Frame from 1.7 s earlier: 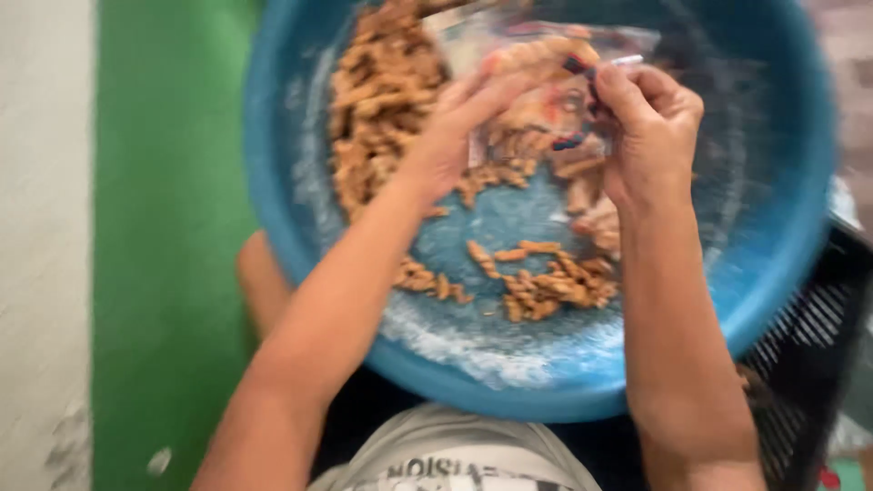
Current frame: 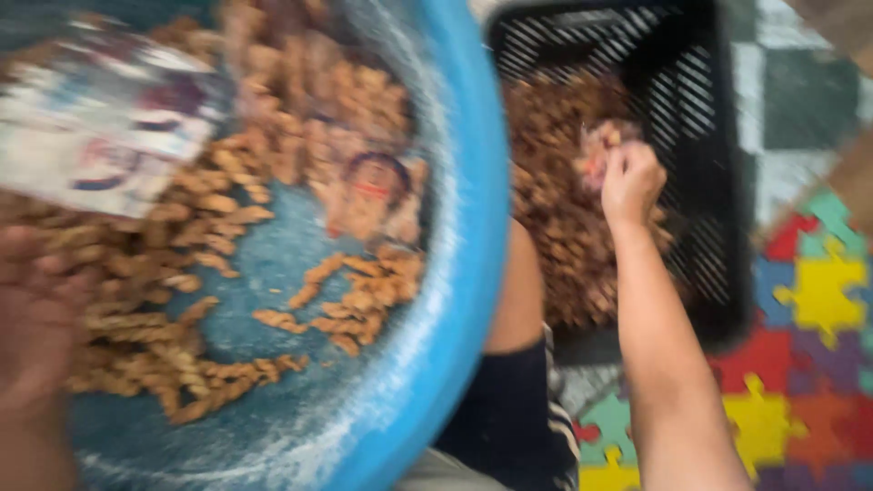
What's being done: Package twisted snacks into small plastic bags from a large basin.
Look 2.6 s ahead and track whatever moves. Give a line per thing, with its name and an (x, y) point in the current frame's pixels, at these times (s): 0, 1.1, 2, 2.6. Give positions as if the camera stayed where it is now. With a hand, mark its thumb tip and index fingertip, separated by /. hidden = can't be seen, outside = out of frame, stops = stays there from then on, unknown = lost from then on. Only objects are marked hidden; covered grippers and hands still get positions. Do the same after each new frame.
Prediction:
clear plastic bag of twisted snacks: (372, 198) (372, 198) (399, 214) (255, 269)
left hand: outside/(10, 242) (341, 187)/(293, 169) (380, 200)/(337, 168) (176, 321)/(108, 249)
right hand: (619, 147)/(616, 159) (550, 188)/(550, 191) (591, 307)/(585, 297) (270, 271)/(261, 143)

